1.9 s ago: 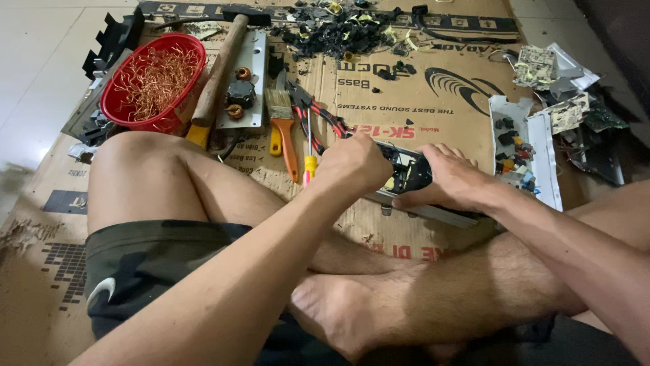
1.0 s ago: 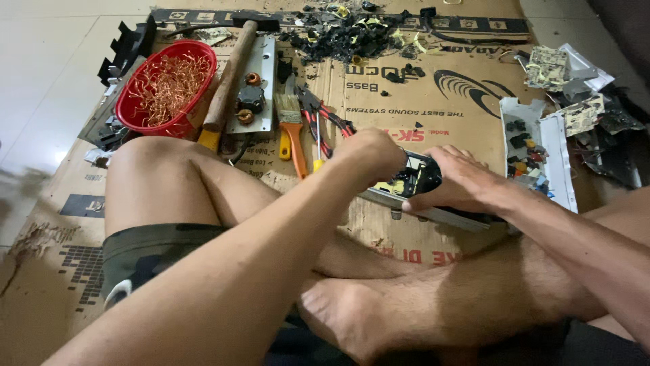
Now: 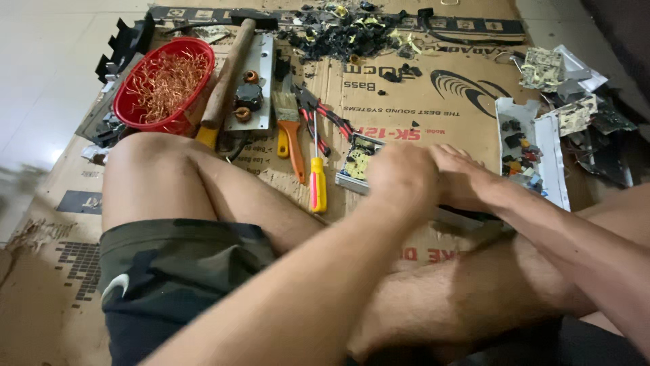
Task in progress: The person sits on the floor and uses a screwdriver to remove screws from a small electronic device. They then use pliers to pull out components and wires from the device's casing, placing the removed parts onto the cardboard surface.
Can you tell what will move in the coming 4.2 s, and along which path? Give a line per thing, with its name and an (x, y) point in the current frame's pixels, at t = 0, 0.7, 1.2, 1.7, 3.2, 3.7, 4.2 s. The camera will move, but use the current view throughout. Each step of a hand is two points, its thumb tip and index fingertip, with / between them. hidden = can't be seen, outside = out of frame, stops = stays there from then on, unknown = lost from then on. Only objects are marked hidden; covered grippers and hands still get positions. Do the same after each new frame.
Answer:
metal-cased electronic device: (362, 166) (413, 180) stops
left hand: (419, 170)/(419, 181) (387, 166)/(380, 173) (390, 178)/(378, 185) (388, 174)/(387, 183) (385, 181)/(383, 189) (373, 172)/(370, 179) (376, 170)/(373, 180)
right hand: (413, 161)/(417, 145) (398, 207)/(420, 156) stops

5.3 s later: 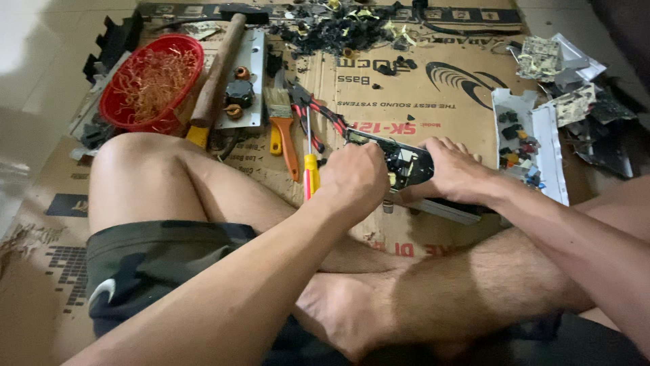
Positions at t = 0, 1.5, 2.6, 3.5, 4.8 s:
metal-cased electronic device: (408, 173) (412, 171) (389, 175) (400, 172) (404, 169)
red and black pliers: (309, 108) (309, 108) (309, 108) (310, 87) (344, 163)
left hand: (373, 164)/(368, 170) (383, 173)/(378, 177) (316, 141)/(321, 126) (311, 105)/(302, 113) (326, 164)/(315, 171)
right hand: (391, 198)/(418, 150) (399, 195)/(418, 148) (383, 175)/(384, 163) (387, 209)/(416, 146) (390, 203)/(419, 144)

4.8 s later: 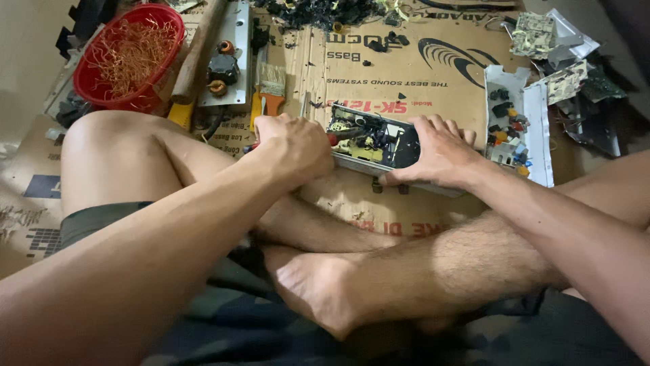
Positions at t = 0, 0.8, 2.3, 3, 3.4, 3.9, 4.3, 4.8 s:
red and black pliers: (331, 138) (341, 131) (340, 139) (285, 125) hidden hidden hidden (356, 141)
left hand: (315, 143)/(304, 150) (329, 147)/(315, 152) (324, 150)/(311, 152) (339, 151)/(324, 142) (355, 145)/(346, 146) (360, 148)/(341, 143) (353, 154)/(329, 167) (339, 159)/(316, 169)
right hand: (380, 182)/(410, 123) (372, 182)/(410, 121) (375, 183)/(410, 124) (375, 180)/(413, 121) (412, 155)/(410, 120) (382, 173)/(410, 129) (385, 183)/(410, 128) (377, 187)/(405, 123)

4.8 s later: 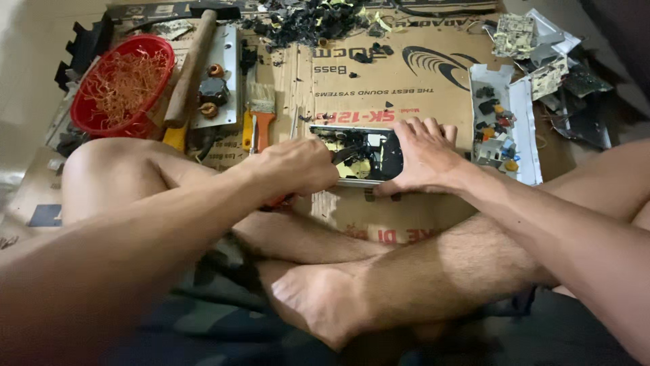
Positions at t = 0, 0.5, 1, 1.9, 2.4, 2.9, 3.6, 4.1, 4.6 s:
red and black pliers: (340, 156) (319, 154) (316, 155) (326, 154) (327, 146) (279, 140) (309, 148) (314, 155) (272, 119)
left hand: (330, 172)/(308, 183) (300, 165)/(303, 153) (293, 162)/(303, 144) (305, 164)/(301, 156) (302, 155)/(299, 157) (267, 161)/(266, 164) (303, 164)/(291, 166) (307, 167)/(302, 175) (278, 133)/(277, 139)
right hand: (370, 196)/(394, 132) (371, 196)/(389, 133) (380, 194)/(388, 133) (371, 196)/(387, 134) (370, 195)/(389, 133) (375, 188)/(386, 132) (377, 146)/(385, 147) (368, 151)/(371, 145) (466, 99)/(470, 103)

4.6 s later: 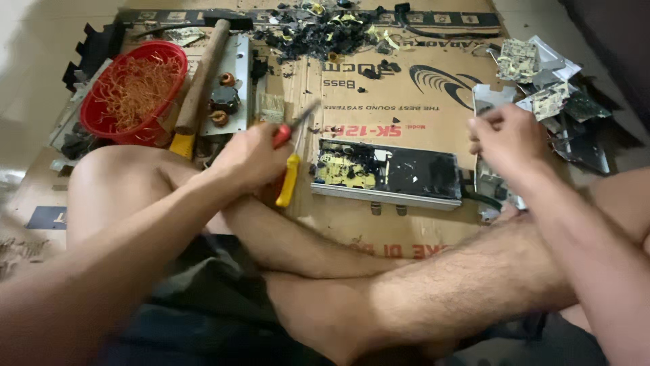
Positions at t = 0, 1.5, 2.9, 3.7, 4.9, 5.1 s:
metal-cased electronic device: (387, 173) (382, 169) (385, 166) (348, 164) (389, 165) (388, 166)
red and black pliers: (284, 133) (266, 138) stops
left hand: (288, 147)/(287, 152) (255, 153)/(248, 148) (364, 182)/(358, 177) (416, 168)/(406, 164) (365, 181)/(357, 179) (370, 190)/(359, 190)
right hand: (472, 122)/(475, 127) (363, 200)/(389, 143) (384, 184)/(397, 144) (396, 170)/(391, 148) (381, 190)/(390, 142) (383, 188)/(392, 142)

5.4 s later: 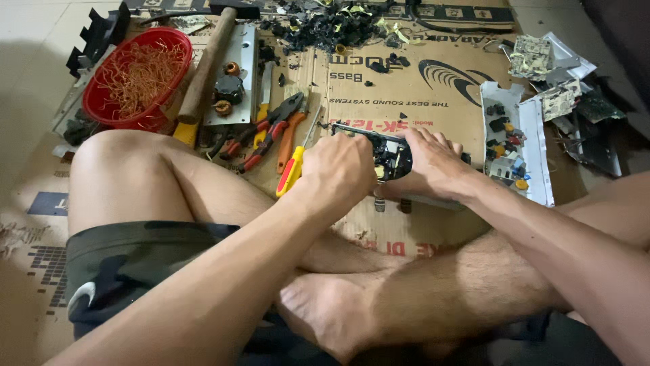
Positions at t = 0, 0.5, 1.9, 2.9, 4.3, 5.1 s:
left hand: (367, 171)/(356, 171) (365, 169)/(357, 175) (344, 160)/(346, 171) (342, 145)/(343, 146) (358, 159)/(354, 155) (349, 144)/(352, 152)
right hand: (380, 187)/(400, 139) (377, 190)/(400, 139) (372, 194)/(399, 137) (381, 192)/(398, 138) (376, 189)/(397, 138) (406, 179)/(393, 136)

